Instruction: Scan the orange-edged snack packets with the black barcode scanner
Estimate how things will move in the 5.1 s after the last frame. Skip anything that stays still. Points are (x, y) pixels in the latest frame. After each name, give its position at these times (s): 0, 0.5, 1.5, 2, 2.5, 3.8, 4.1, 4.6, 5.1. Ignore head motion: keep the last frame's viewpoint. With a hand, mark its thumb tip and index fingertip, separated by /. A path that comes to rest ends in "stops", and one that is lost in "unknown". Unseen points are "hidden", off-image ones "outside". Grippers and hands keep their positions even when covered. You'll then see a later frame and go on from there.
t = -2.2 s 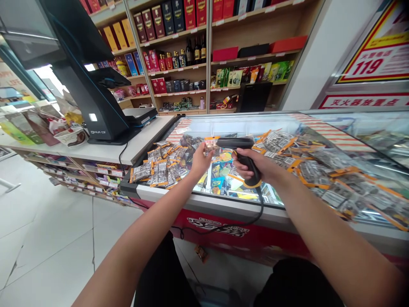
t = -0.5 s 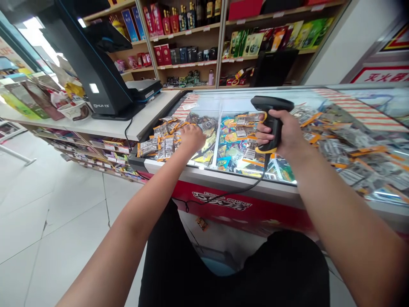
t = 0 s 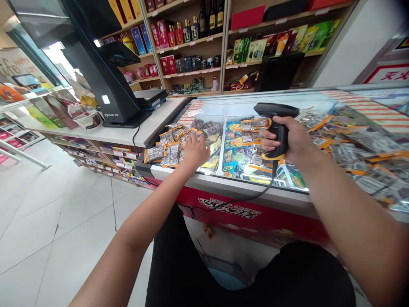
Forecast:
black barcode scanner: (277, 125) (276, 126) (264, 136) (272, 129) (280, 124) (267, 134) (266, 135) (265, 135) (275, 128)
orange-edged snack packet: (194, 136) (195, 135) (222, 131) (226, 143) (251, 149) hidden hidden hidden hidden
orange-edged snack packet: hidden hidden hidden hidden hidden hidden (223, 127) (229, 128) (228, 139)
left hand: (207, 147)/(202, 138) (197, 142)/(198, 141) (222, 132)/(221, 128) (222, 137)/(212, 125) (255, 156)/(257, 149) unknown
right hand: (266, 119)/(268, 125) (265, 120)/(267, 126) (255, 132)/(260, 141) (263, 122)/(264, 130) (272, 114)/(272, 123) (258, 128)/(259, 137) (257, 130)/(260, 140) (254, 129)/(259, 139) (265, 119)/(270, 129)

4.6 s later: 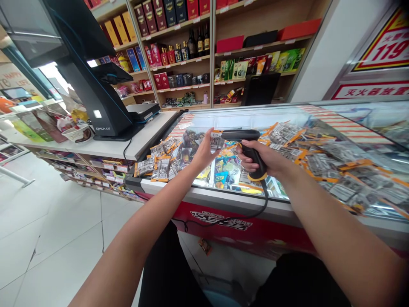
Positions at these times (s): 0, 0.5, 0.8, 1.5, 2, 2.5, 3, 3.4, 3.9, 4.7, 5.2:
black barcode scanner: (247, 148) (256, 142) (256, 140) (254, 141) (254, 142) (249, 148) stops
orange-edged snack packet: (217, 141) (217, 151) (231, 151) hidden hidden hidden hidden hidden hidden hidden hidden
orange-edged snack packet: hidden hidden hidden (177, 146) (193, 141) (202, 142) (193, 136) (202, 145) (219, 147) (222, 156) (222, 156)
orange-edged snack packet: hidden hidden hidden hidden hidden hidden hidden hidden hidden (172, 150) (187, 142)
left hand: (218, 149)/(215, 127) (216, 152)/(214, 147) (231, 161)/(232, 149) (195, 146)/(183, 145) (199, 145)/(199, 144) (204, 147)/(200, 142) (198, 140)/(199, 136) (204, 147)/(199, 137) (213, 158)/(219, 151) (192, 153)/(179, 146) (197, 150)/(197, 139)
right hand: (237, 142)/(244, 152) (246, 134)/(252, 142) (246, 134)/(252, 142) (245, 135)/(249, 143) (245, 135)/(249, 143) (238, 142)/(243, 148) (234, 148)/(241, 155) (236, 146)/(242, 152) stops

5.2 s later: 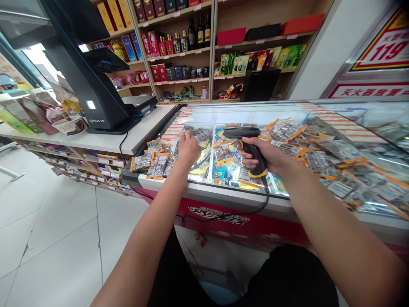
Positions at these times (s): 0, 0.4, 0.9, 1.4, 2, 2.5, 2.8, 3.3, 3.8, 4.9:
orange-edged snack packet: (186, 136) (214, 141) (218, 146) (213, 139) (205, 128) (205, 134) (209, 142) (220, 150) hidden hidden
left hand: (196, 145)/(196, 134) (208, 146)/(218, 139) (216, 153)/(212, 140) unknown
right hand: (238, 140)/(245, 147) (243, 134)/(248, 142) (243, 133)/(250, 142) (234, 144)/(243, 151) (233, 146)/(241, 152) (236, 144)/(243, 150) (238, 141)/(243, 146) (238, 140)/(246, 148) (236, 142)/(244, 149) (236, 144)/(243, 154)

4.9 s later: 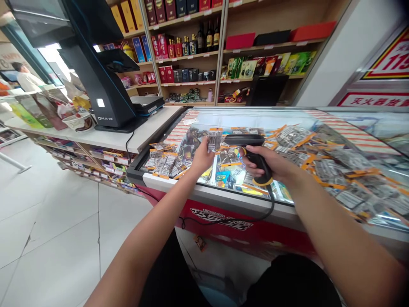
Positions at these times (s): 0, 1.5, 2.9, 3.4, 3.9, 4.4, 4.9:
orange-edged snack packet: hidden hidden hidden (203, 133) (204, 133) (211, 147) hidden
right hand: (242, 148)/(249, 158) (246, 139)/(250, 149) (246, 143)/(248, 152) (239, 151)/(246, 161) (241, 149)/(246, 158) stops

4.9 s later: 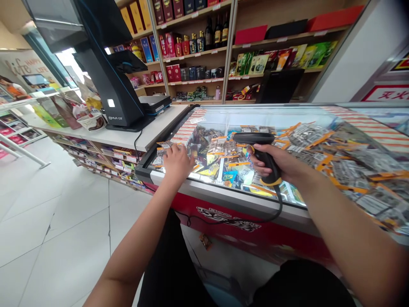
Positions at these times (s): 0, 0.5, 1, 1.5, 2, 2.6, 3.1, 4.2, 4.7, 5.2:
black barcode scanner: (261, 152) (257, 157) (255, 159) (257, 157) (259, 154) (260, 153) (259, 153) (258, 155) (255, 159) (259, 155)
orange-edged snack packet: (178, 153) (201, 145) (213, 148) (220, 151) (218, 152) (219, 158) (218, 158) (218, 158) hidden hidden
left hand: (192, 156)/(187, 151) (203, 151)/(201, 140) (213, 138)/(214, 132) (219, 145)/(226, 137) (218, 143)/(220, 137) (228, 170)/(221, 149) (189, 151)/(183, 140) (200, 119)/(206, 129) (201, 127)/(210, 127) unknown
right hand: (249, 148)/(258, 156) (246, 154)/(255, 163) (245, 156)/(253, 166) (247, 153)/(251, 162) (249, 149)/(251, 159) (250, 146)/(256, 156) (248, 147)/(255, 156) (248, 150)/(252, 160) (246, 155)/(250, 164) (248, 150)/(250, 160)

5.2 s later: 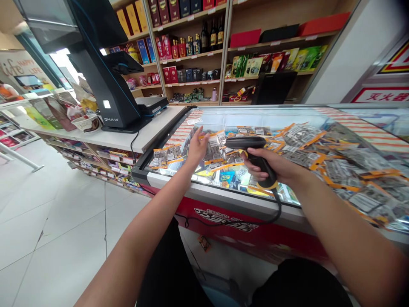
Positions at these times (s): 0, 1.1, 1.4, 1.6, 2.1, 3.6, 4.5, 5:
black barcode scanner: (254, 155) (257, 153) (254, 154) (257, 154) (258, 153) (256, 153) (239, 151) (239, 151)
orange-edged snack packet: hidden (189, 139) (208, 139) (212, 141) (215, 141) hidden hidden hidden
orange-edged snack packet: hidden hidden (174, 153) (174, 153) (174, 153) (199, 143) hidden hidden
right hand: (244, 150)/(246, 160) (248, 148)/(250, 157) (248, 149)/(248, 160) (248, 148)/(249, 160) (248, 147)/(249, 157) (249, 147)/(246, 156) (243, 149)/(249, 140) (316, 140)/(286, 176)

